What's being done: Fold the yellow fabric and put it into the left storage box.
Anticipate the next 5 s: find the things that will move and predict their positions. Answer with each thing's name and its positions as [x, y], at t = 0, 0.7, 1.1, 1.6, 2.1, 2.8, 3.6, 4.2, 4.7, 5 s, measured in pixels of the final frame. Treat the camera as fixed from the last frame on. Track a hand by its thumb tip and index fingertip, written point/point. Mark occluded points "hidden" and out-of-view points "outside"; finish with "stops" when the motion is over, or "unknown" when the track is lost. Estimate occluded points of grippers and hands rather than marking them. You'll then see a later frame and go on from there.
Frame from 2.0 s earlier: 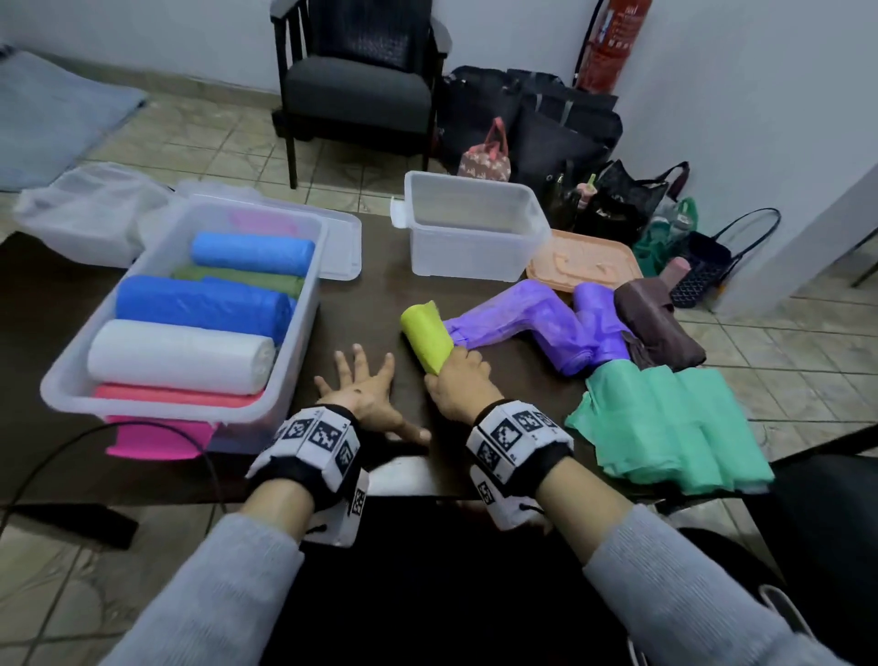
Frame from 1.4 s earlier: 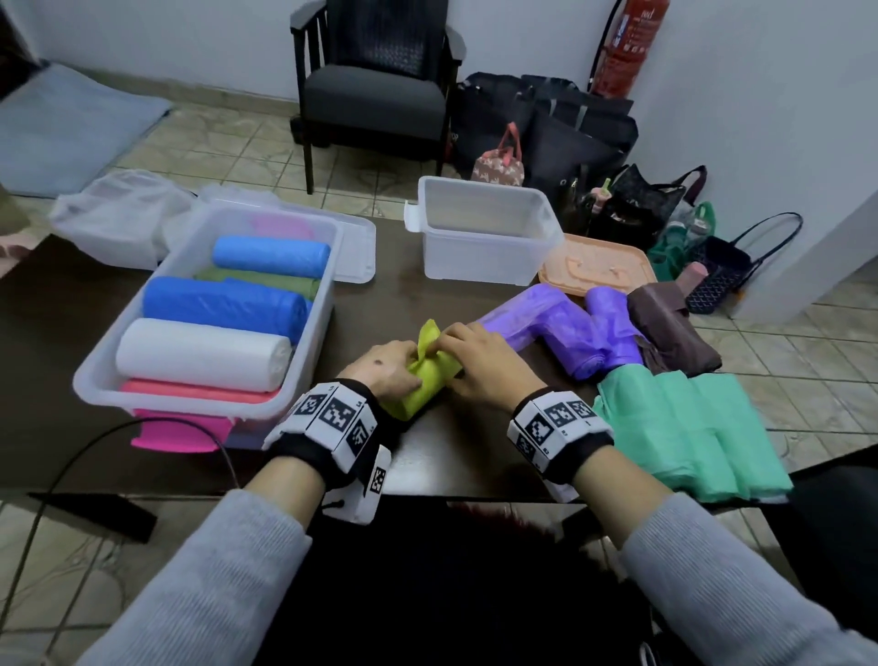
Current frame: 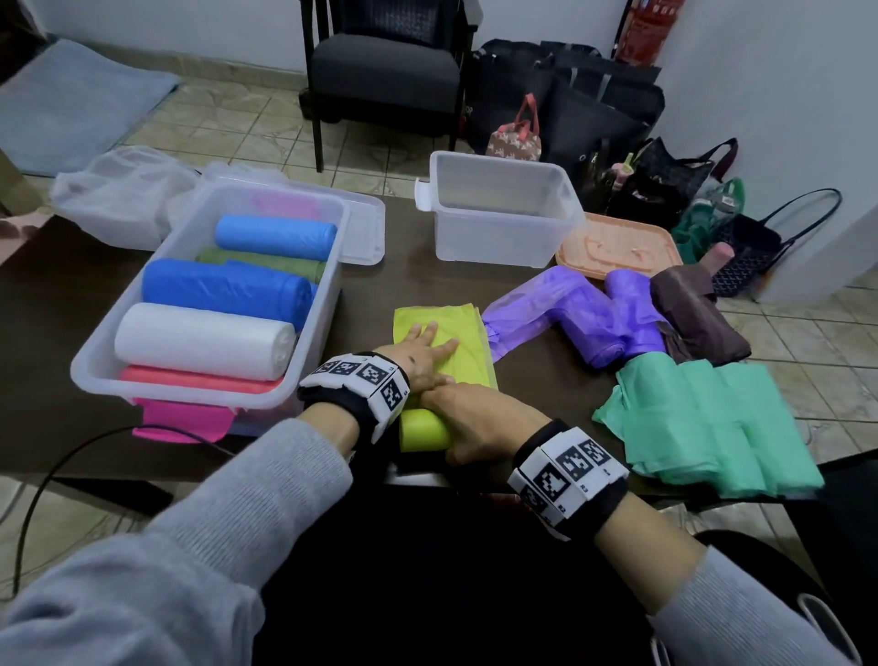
yellow fabric roll: [446, 373] [441, 377] [442, 366] [444, 362] [441, 378] [444, 355] [431, 410] [441, 417] [374, 242] [227, 211]
left hand: [450, 380]/[453, 338] [449, 369]/[450, 323] [404, 362]/[420, 368] [408, 390]/[420, 364] [418, 427]/[429, 381] [421, 362]/[427, 360] [416, 433]/[419, 381] [417, 421]/[427, 390] [267, 164]/[273, 148] [153, 255]/[166, 251]
right hand: [449, 449]/[427, 412] [438, 442]/[437, 388] [437, 396]/[435, 380] [432, 413]/[446, 377] [445, 415]/[447, 380] [444, 396]/[438, 360] [431, 448]/[429, 370] [423, 446]/[451, 412] [372, 260]/[396, 271] [224, 226]/[262, 216]

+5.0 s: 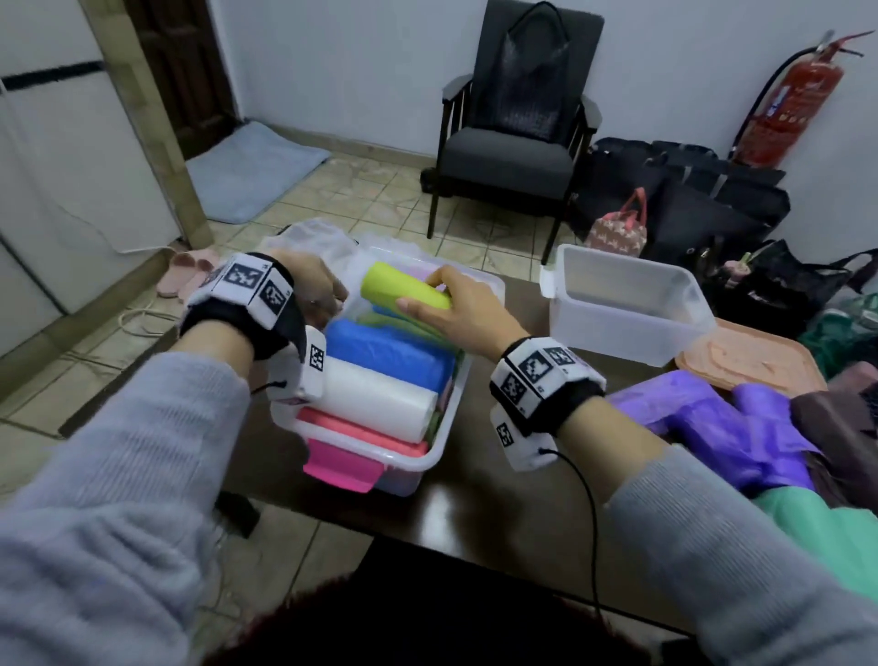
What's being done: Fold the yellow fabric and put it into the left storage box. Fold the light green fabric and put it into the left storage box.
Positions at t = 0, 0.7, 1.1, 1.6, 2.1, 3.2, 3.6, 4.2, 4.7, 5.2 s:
yellow fabric roll: [406, 291] [377, 326] [390, 327] [406, 333] stops
light green fabric roll: [803, 525] [803, 525] [803, 525] [803, 525] [795, 539] [758, 502] [733, 392] [604, 425] [588, 472] [575, 482]
left hand: [333, 315]/[338, 311] [361, 312]/[351, 305] [369, 314]/[344, 312] [637, 356]/[597, 322] [586, 497]/[563, 441] [574, 496]/[562, 446] [582, 508]/[561, 447] [576, 493]/[542, 419] [543, 373]/[542, 372] [552, 442]/[494, 416]
right hand: [400, 302]/[424, 295] [367, 349]/[379, 306] [376, 336]/[390, 297] [672, 428]/[680, 413] [788, 526]/[847, 519] [741, 468]/[765, 459] [755, 351]/[746, 349] [635, 379]/[681, 369] [623, 458]/[650, 442] [617, 521]/[585, 469]

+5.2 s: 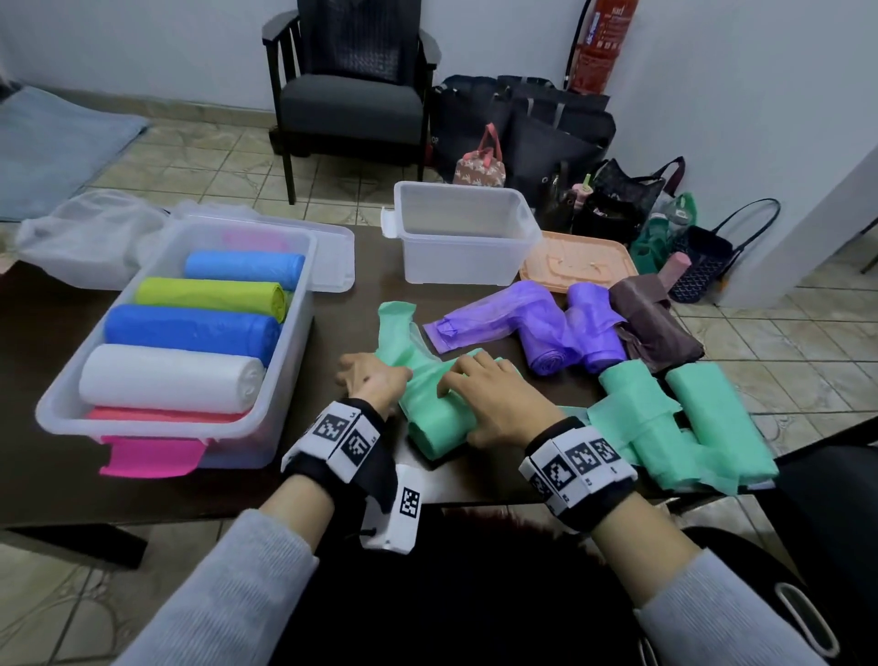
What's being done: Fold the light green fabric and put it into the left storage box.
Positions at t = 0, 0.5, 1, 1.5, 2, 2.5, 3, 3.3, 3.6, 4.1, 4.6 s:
light green fabric roll: [436, 405] [443, 418] [434, 418] [433, 423] [431, 432] [416, 437] [408, 450] [408, 439] [405, 426] [414, 421] [410, 435]
left hand: [409, 374]/[353, 365] [436, 380]/[407, 371] [425, 277]/[403, 284] [414, 260]/[382, 261] [429, 375]/[409, 342] [437, 375]/[402, 332] [432, 380]/[403, 331] [425, 378]/[399, 322] [394, 362]/[393, 335] [401, 450]/[403, 401] [401, 442]/[403, 416]
right hand: [470, 427]/[439, 390] [459, 452]/[429, 410] [444, 466]/[417, 427] [445, 468]/[416, 429] [442, 465]/[420, 428] [434, 464]/[414, 435] [419, 493]/[412, 443] [408, 476]/[410, 419] [408, 444]/[408, 415] [405, 407]/[414, 388] [426, 449]/[410, 412]

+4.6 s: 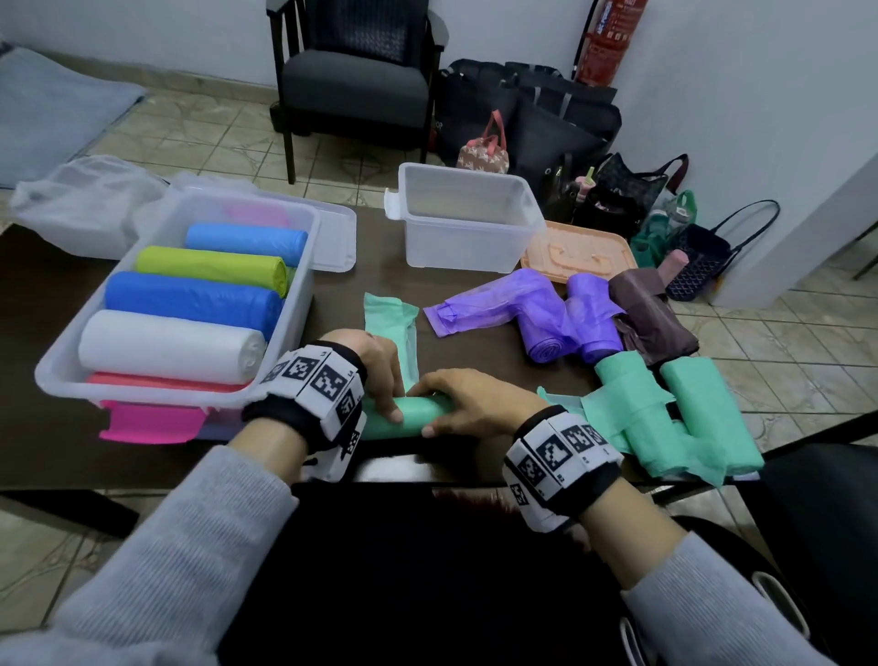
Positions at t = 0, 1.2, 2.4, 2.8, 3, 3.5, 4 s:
light green fabric roll: [409, 413] [415, 361] [406, 372] [400, 374] [403, 377] [365, 251] [185, 192]
left hand: [399, 420]/[402, 396] [394, 365]/[400, 348] [378, 390]/[391, 350] [378, 397]/[393, 354] [375, 385]/[395, 351] [259, 178]/[260, 180] [141, 172]/[145, 223]
right hand: [423, 428]/[409, 393] [403, 383]/[404, 343] [394, 402]/[415, 361] [382, 411]/[401, 364] [383, 409]/[400, 369] [353, 279]/[369, 254] [179, 215]/[208, 203]

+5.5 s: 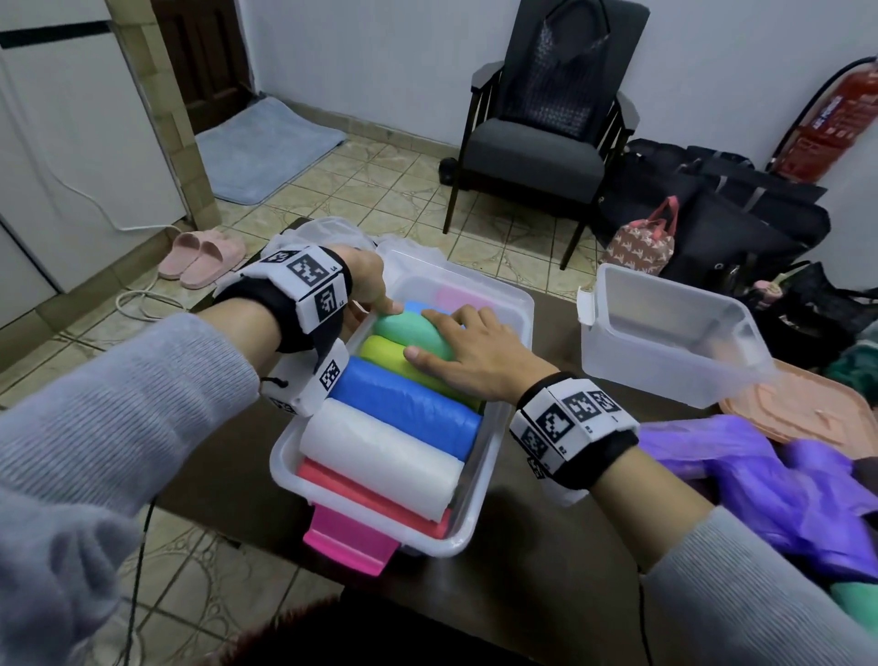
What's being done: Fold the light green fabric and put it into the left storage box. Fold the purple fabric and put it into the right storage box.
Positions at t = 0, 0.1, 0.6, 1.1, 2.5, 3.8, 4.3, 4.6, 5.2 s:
light green fabric roll: [416, 334] [415, 334] [410, 328] [439, 337] stops
small clear plastic storage box: [675, 336] [675, 336] [675, 336] [675, 336] [675, 336] [700, 334] [660, 412] [639, 420] [650, 424]
left hand: [405, 307]/[372, 314] [404, 310]/[367, 313] [397, 298]/[353, 305] [400, 402]/[385, 354] [606, 473]/[598, 395] [648, 566]/[607, 488] [634, 593]/[606, 503] [637, 592]/[606, 502] [656, 440]/[570, 447]
right hand: [408, 346]/[423, 308] [408, 351]/[423, 309] [417, 337]/[428, 307] [417, 394]/[412, 355] [638, 368]/[633, 342] [740, 383]/[740, 381] [717, 454]/[710, 447] [702, 446]/[687, 442] [736, 478]/[764, 484]

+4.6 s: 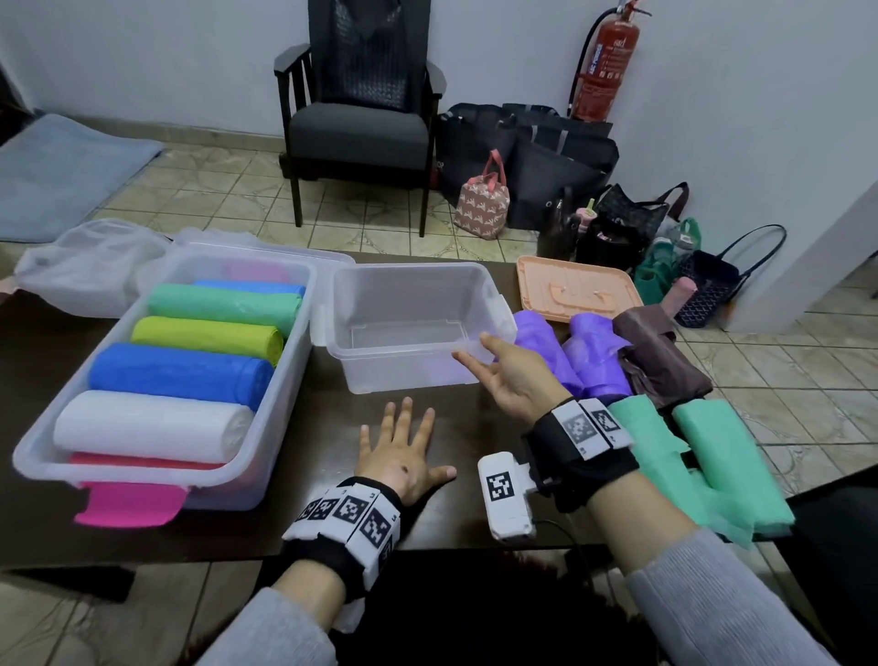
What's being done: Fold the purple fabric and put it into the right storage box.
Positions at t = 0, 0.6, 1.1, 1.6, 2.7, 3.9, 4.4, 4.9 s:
purple fabric roll: [542, 346] [536, 355] [549, 358] [601, 339] [557, 406] [589, 399] [582, 415] [567, 416]
small clear plastic storage box: [414, 325] [419, 325] [419, 321] [421, 324] [490, 339] stops
left hand: [456, 467]/[429, 408] [437, 339]/[392, 374] [407, 346]/[394, 346] [401, 347]/[387, 345] [559, 363]/[567, 399] [546, 356]/[562, 422] [588, 339]/[582, 341] [596, 252]/[573, 245]
right hand: [477, 334]/[475, 337] [525, 356]/[552, 355] [542, 355]/[563, 360] [591, 328]/[598, 342] [561, 437]/[576, 376] [592, 428]/[598, 361] [578, 484]/[552, 438] [544, 501]/[533, 448]

